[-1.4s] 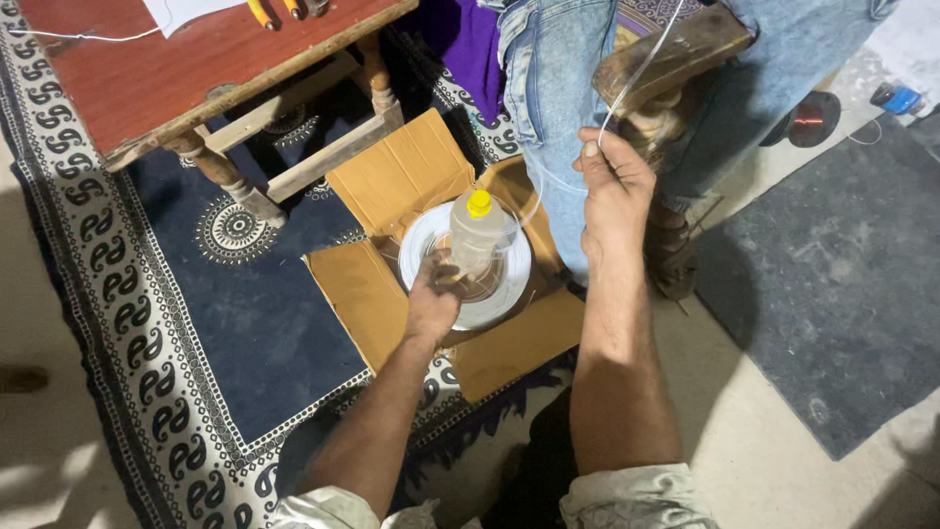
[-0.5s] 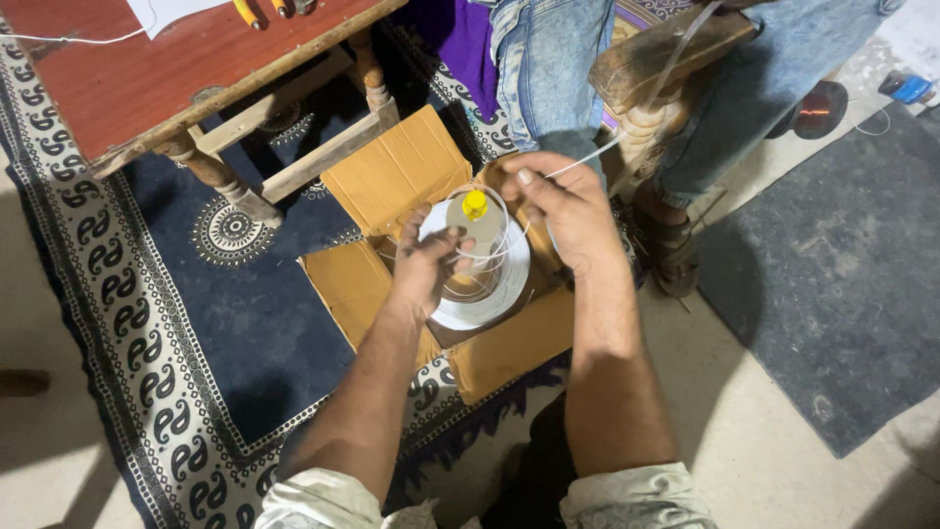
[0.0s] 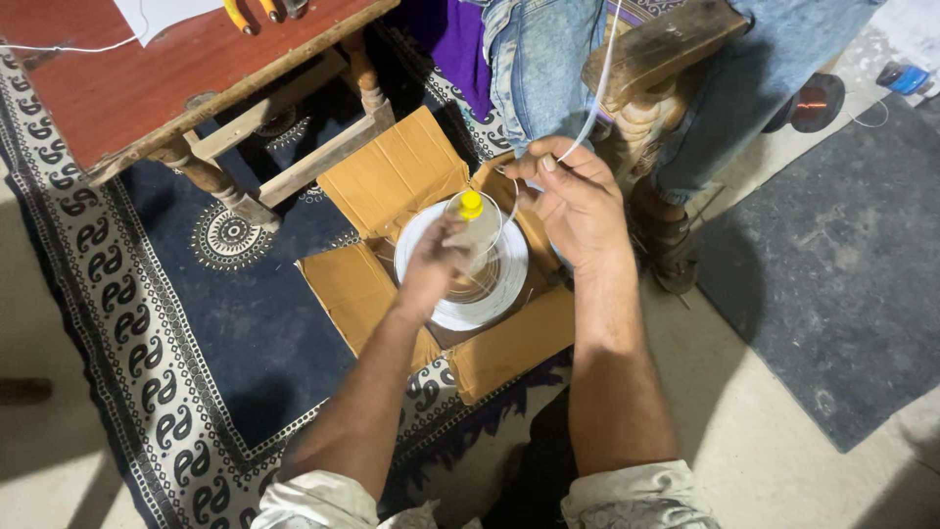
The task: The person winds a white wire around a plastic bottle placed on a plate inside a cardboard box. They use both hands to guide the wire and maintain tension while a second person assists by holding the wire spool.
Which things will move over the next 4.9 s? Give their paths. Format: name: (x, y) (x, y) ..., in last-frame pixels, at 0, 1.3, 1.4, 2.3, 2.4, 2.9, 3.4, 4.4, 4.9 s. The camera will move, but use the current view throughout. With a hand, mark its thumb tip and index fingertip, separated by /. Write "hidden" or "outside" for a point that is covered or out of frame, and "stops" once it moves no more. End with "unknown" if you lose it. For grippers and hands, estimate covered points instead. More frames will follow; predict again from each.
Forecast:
white wire: (555, 162) (513, 190) (523, 183) (531, 200) (528, 198) (523, 186) (455, 146) (556, 177) (514, 255)
left hand: (470, 253)/(464, 206) (489, 192)/(497, 184) (503, 200)/(506, 195) (452, 170)/(468, 178) (472, 187)/(483, 209) (462, 284)/(465, 276) (443, 164)/(436, 159) (437, 227)/(390, 193) (462, 181)/(468, 166)
right hand: (551, 165)/(540, 150) (522, 199)/(510, 170) (533, 191)/(519, 170) (552, 171)/(532, 161) (563, 160)/(542, 149) (533, 175)/(517, 152) (481, 227)/(491, 184) (556, 183)/(546, 164) (523, 185)/(535, 129)

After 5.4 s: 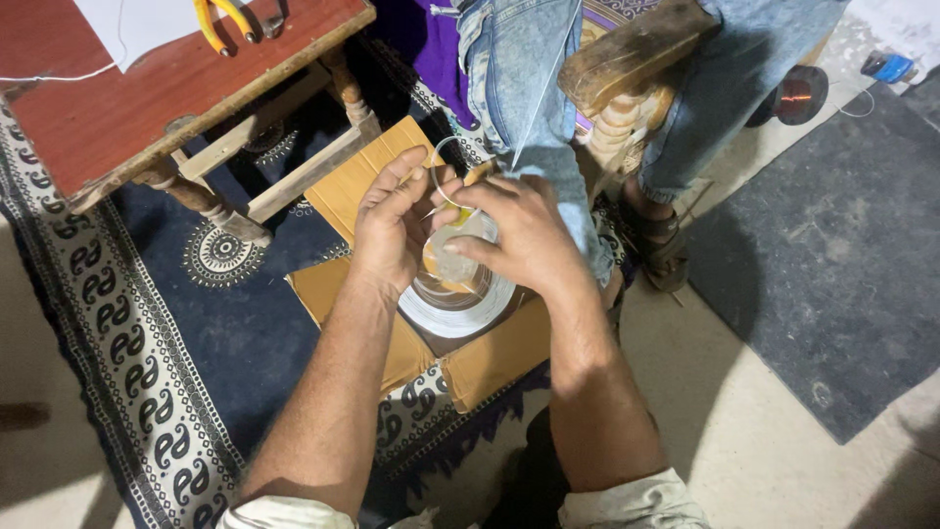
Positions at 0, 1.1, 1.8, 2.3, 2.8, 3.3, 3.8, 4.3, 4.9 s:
white wire: (448, 198) (468, 211) (506, 226) (520, 223) (413, 179) (503, 157) (498, 162) (504, 253) (475, 188)
left hand: (416, 176)/(422, 159) (422, 191)/(417, 156) (438, 246)/(424, 227) (539, 229)/(550, 221) (409, 178)/(408, 190) (513, 178)/(515, 155) (474, 47)/outside (433, 238)/(428, 236) (440, 175)/(433, 140)
right hand: (455, 246)/(458, 198) (477, 221)/(473, 166) (500, 199)/(493, 187) (517, 200)/(518, 180) (544, 197)/(547, 136) (464, 223)/(459, 191) (460, 225)/(453, 229) (500, 207)/(484, 202) (464, 224)/(477, 165)

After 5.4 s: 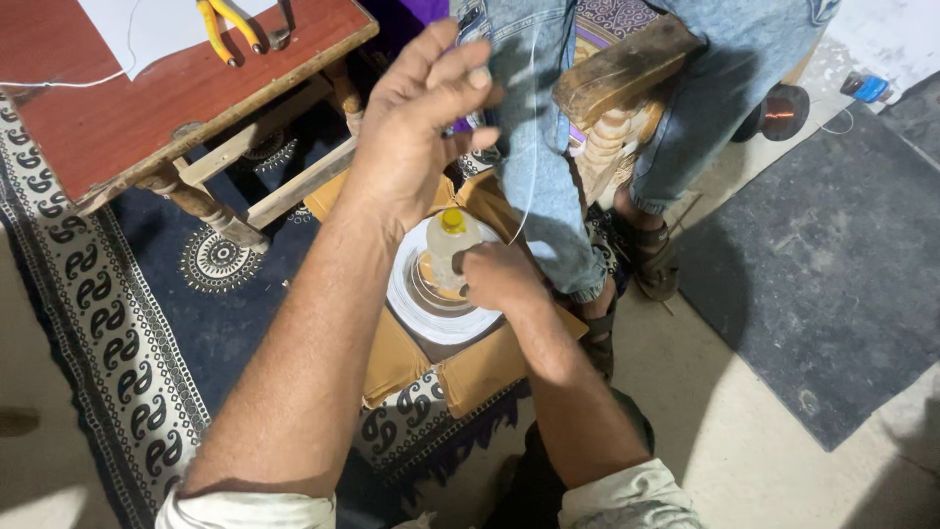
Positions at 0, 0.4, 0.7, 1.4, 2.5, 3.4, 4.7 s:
white wire: (521, 228) (460, 228) (482, 206) (496, 163) (479, 224) (482, 233) (536, 159)
left hand: (474, 95)/(452, 35) (376, 184)/(367, 183) (428, 234)/(417, 226) (439, 148)/(449, 132) (411, 267)/(407, 260) (400, 293)/(407, 289) (406, 236)/(402, 219)
right hand: (475, 286)/(462, 273) (456, 240)/(451, 223) (477, 220)/(476, 201) (497, 194)/(550, 138) (487, 241)/(499, 229) (461, 244)/(474, 238) (474, 34)/(447, 26)

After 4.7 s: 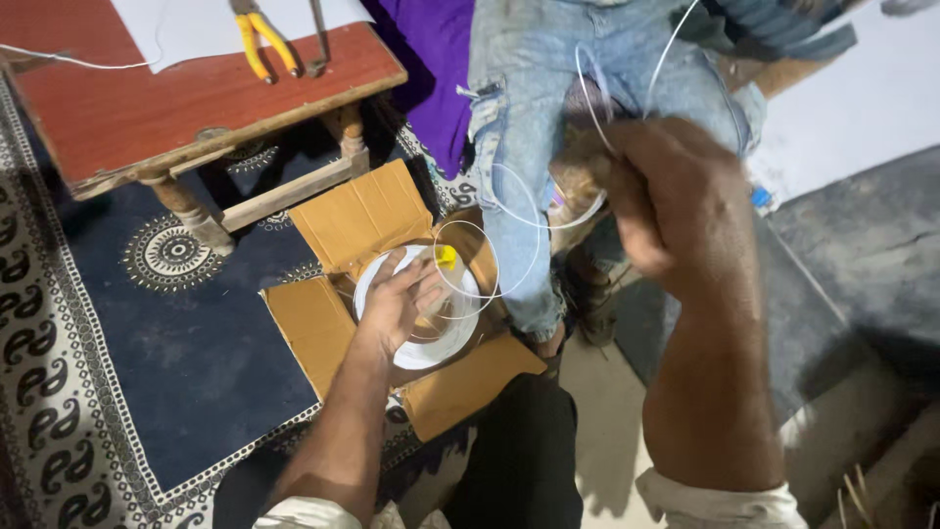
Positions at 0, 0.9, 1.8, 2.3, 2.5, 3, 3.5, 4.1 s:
white wire: (566, 223) (435, 227) (460, 327) (482, 348) (508, 336) (495, 270) (438, 302) (496, 284)
left hand: (413, 268)/(405, 252) (407, 230)/(404, 218) (363, 269)/(359, 230) (412, 319)/(390, 315) (395, 317)/(372, 314) (418, 253)/(421, 245) (409, 268)/(422, 266) (390, 279)/(420, 275)
right hand: (603, 143)/(586, 133) (444, 325)/(461, 281) (476, 305)/(458, 299) (497, 331)/(487, 317) (527, 326)/(514, 310) (571, 298)/(554, 266) (432, 349)/(453, 284) (518, 334)/(528, 290)

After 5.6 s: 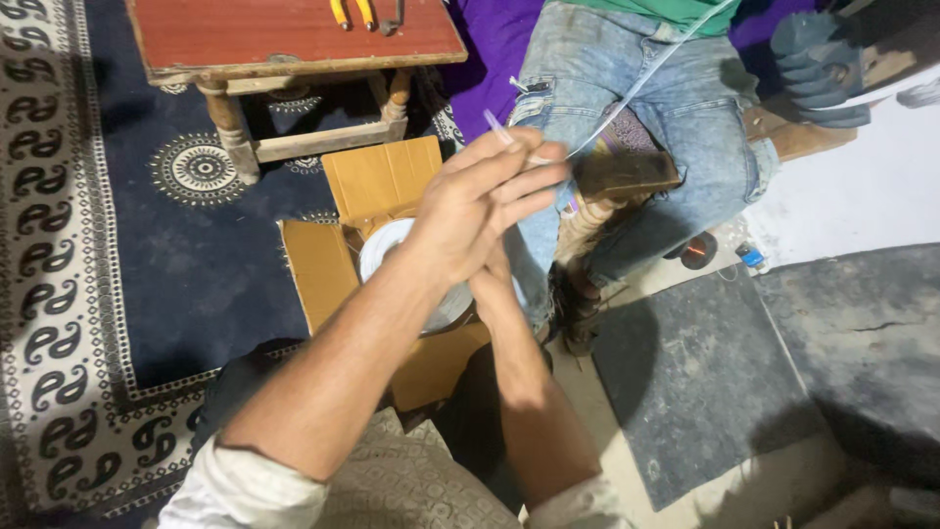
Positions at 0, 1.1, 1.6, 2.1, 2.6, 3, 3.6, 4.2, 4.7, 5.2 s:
white wire: (551, 159) (478, 139) (609, 125) (484, 190) (460, 164) (609, 96) (508, 189) (542, 135) (473, 208) (521, 201)
left hand: (514, 149)/(536, 138) (477, 151)/(467, 149) (606, 132)/(591, 120) (497, 152)/(493, 136) (441, 182)/(431, 183) (637, 115)/(628, 83) (432, 243)/(426, 246) (587, 156)/(578, 126) (413, 199)/(408, 217) (416, 231)/(419, 226)
right hand: (464, 241)/(472, 212) (528, 197)/(537, 182) (437, 240)/(453, 236) (456, 226)/(450, 219) (673, 111)/(645, 92) (424, 234)/(427, 220) (555, 155)/(530, 138) (454, 255)/(449, 248) (499, 198)/(494, 196) (547, 192)/(538, 185)

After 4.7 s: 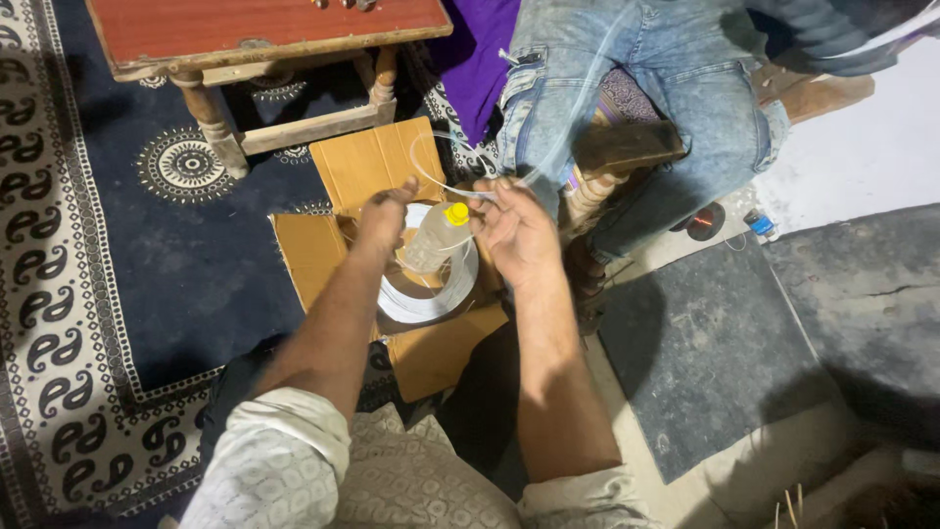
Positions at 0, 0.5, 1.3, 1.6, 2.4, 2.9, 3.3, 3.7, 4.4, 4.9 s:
white wire: (477, 194) (528, 186) (505, 172) (521, 168) (487, 192) (511, 159) (457, 169) (544, 111) (603, 172) (534, 244)
left hand: (415, 186)/(410, 204) (418, 219)/(421, 213) (400, 239)/(409, 246) (448, 220)/(461, 221) (437, 233)/(438, 224) (465, 238)/(483, 240) (420, 204)/(423, 212) (576, 122)/(580, 87) (620, 201)/(636, 147) (393, 226)/(372, 225)
right hand: (505, 185)/(500, 182) (557, 178)/(547, 171) (562, 167)/(577, 113) (603, 166)/(609, 109) (499, 186)/(484, 168) (569, 99)/(553, 105) (633, 86)/(650, 77) (449, 237)/(482, 184) (393, 263)/(398, 240) (564, 227)/(521, 232)

